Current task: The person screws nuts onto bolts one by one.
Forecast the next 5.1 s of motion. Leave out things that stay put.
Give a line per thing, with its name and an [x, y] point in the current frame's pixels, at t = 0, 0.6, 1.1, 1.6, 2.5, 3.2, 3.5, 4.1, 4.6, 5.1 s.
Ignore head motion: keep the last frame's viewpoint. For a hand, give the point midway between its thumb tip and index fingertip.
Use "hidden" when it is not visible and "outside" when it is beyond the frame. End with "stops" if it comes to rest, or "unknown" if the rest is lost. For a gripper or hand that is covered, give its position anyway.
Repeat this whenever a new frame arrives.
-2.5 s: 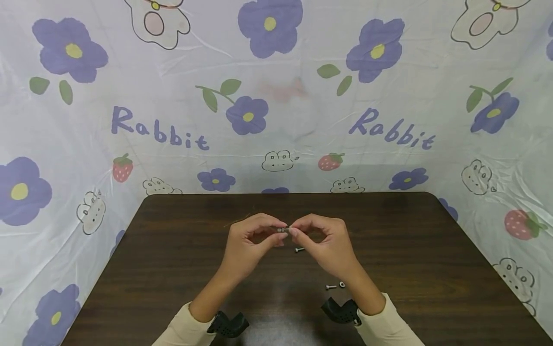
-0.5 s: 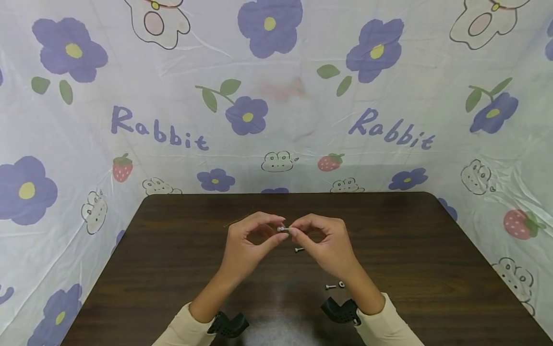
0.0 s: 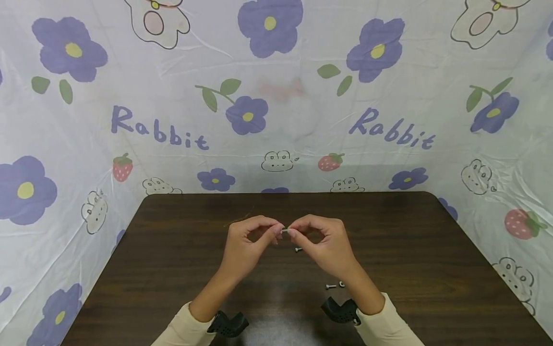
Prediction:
silver bolt: [284, 231] [286, 227] [279, 229] [270, 237] [265, 261] [264, 267] stops
silver hex nut: [282, 231] [282, 227] [276, 228] [268, 237] [263, 261] [262, 267] stops
left hand: [285, 223] [285, 223] [279, 224] [274, 231] [270, 254] [270, 259] [271, 250] [284, 243] [294, 243] [298, 244]
right hand: [293, 227] [294, 224] [286, 227] [280, 234] [274, 254] [274, 259] [279, 253] [309, 247] [320, 242] [314, 242]

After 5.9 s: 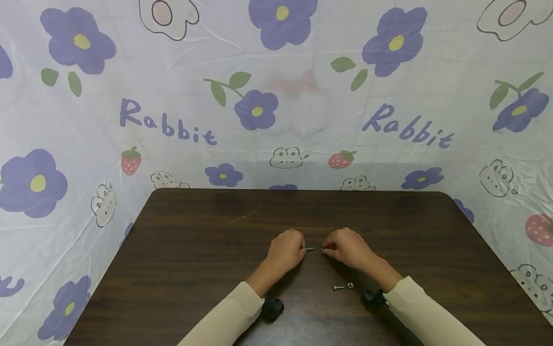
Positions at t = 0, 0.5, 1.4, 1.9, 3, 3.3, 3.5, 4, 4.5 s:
silver bolt: [308, 249] [308, 242] [302, 223] [305, 223] [302, 220] [300, 220] [300, 220] [302, 222] [306, 224]
silver hex nut: [323, 250] [325, 243] [327, 231] [317, 223] [311, 220] [310, 220] [309, 220] [310, 222] [314, 224]
left hand: [306, 243] [307, 236] [301, 218] [302, 218] [299, 215] [298, 215] [297, 216] [300, 217] [301, 219]
right hand: [323, 243] [324, 238] [324, 228] [318, 222] [310, 217] [309, 217] [309, 217] [311, 218] [320, 214]

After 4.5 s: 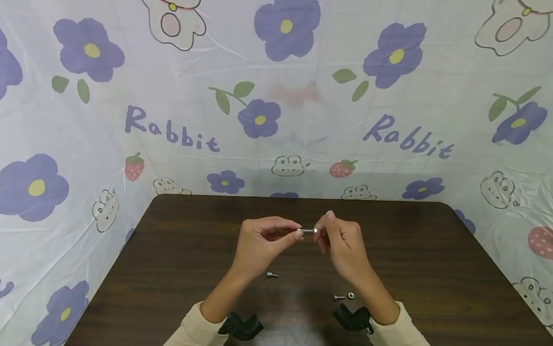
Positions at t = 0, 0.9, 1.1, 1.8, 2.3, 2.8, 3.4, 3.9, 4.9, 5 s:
right hand: [321, 222] [311, 227] [315, 229] [313, 224] [313, 229] [311, 222] [313, 230] [312, 222] stops

